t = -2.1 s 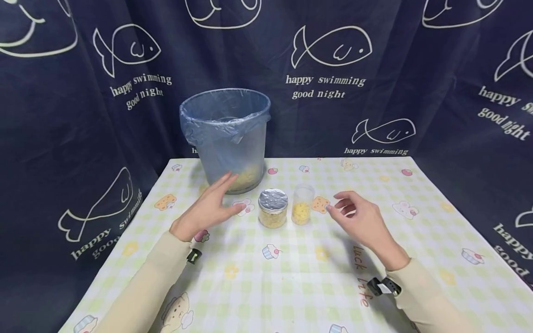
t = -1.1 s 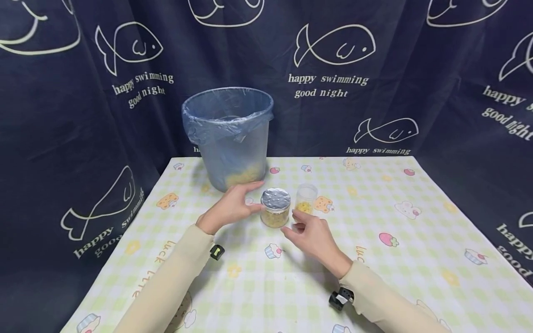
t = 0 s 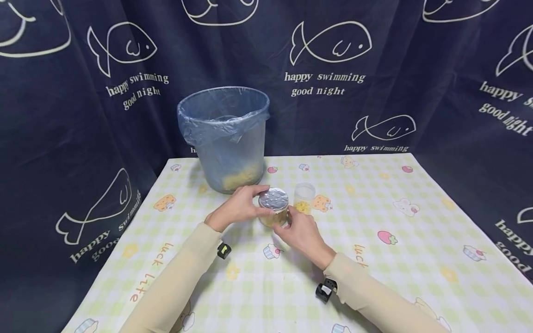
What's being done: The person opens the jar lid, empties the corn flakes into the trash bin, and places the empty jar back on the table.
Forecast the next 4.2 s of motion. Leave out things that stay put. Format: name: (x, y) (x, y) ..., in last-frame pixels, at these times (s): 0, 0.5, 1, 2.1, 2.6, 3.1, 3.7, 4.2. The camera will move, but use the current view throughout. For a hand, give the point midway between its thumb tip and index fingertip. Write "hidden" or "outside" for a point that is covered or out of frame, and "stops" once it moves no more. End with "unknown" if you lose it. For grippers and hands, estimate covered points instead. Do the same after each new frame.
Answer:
clear jar of corn flakes: (273, 213) (273, 213) (272, 214) (277, 190) (288, 178) (292, 170) (293, 173) (288, 180)
silver jar lid: (273, 198) (273, 198) (270, 200) (269, 173) (279, 163) (283, 155) (281, 161) (275, 167)
left hand: (276, 200) (275, 201) (272, 201) (268, 175) (279, 165) (282, 158) (283, 162) (284, 167)
right hand: (282, 221) (282, 218) (280, 216) (280, 193) (289, 178) (293, 170) (292, 174) (286, 183)

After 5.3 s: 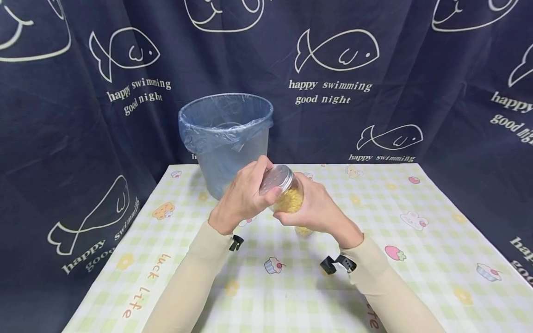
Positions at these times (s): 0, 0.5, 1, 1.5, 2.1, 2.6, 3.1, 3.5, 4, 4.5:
clear jar of corn flakes: (286, 195) (285, 195) (285, 194) (285, 193) (286, 190) (288, 189) (291, 193) (295, 197) (297, 203) (296, 204)
left hand: (280, 182) (280, 182) (279, 182) (279, 181) (280, 177) (283, 177) (285, 177) (291, 182) (293, 185) (290, 188)
right hand: (285, 200) (284, 199) (284, 199) (284, 196) (287, 190) (289, 189) (288, 198) (290, 201) (293, 204) (291, 205)

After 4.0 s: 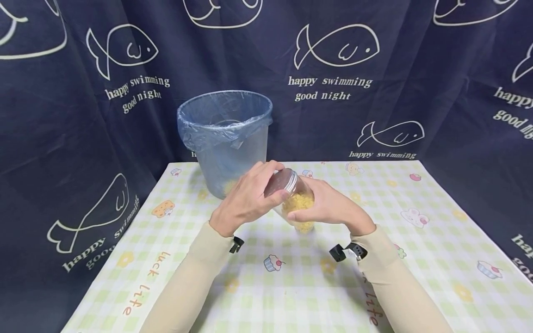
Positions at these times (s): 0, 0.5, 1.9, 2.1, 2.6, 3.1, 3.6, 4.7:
clear jar of corn flakes: (296, 201) (295, 202) (290, 196) (289, 194) (286, 192) (285, 191) (292, 192) (297, 205)
left hand: (292, 183) (289, 186) (284, 182) (283, 182) (282, 179) (281, 177) (287, 177) (295, 185)
right hand: (292, 202) (290, 203) (286, 200) (285, 199) (284, 196) (283, 193) (289, 196) (294, 208)

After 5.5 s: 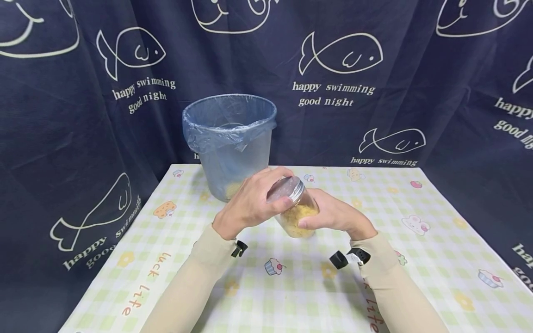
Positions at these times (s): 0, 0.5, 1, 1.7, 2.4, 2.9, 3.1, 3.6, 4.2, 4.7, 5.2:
clear jar of corn flakes: (298, 212) (297, 204) (295, 199) (296, 196) (300, 199) (302, 204) (302, 206) (304, 211) (306, 213) (305, 213) (304, 208)
left hand: (298, 191) (295, 186) (291, 182) (293, 180) (295, 181) (297, 184) (298, 186) (300, 188) (302, 191) (299, 192) (297, 190)
right hand: (295, 215) (291, 207) (290, 202) (292, 202) (295, 202) (297, 204) (297, 206) (301, 208) stops

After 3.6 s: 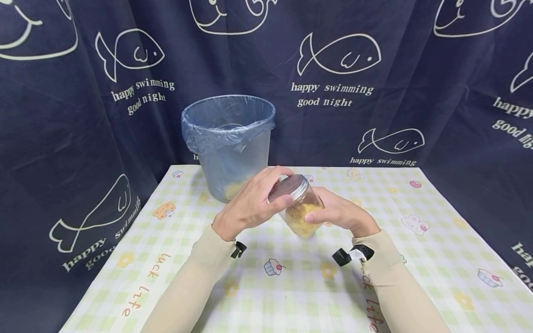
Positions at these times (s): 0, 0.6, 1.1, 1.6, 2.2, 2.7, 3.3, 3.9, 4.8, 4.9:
clear jar of corn flakes: (302, 211) (304, 213) (303, 213) (302, 208) (300, 199) (301, 199) (304, 205) (306, 210) stops

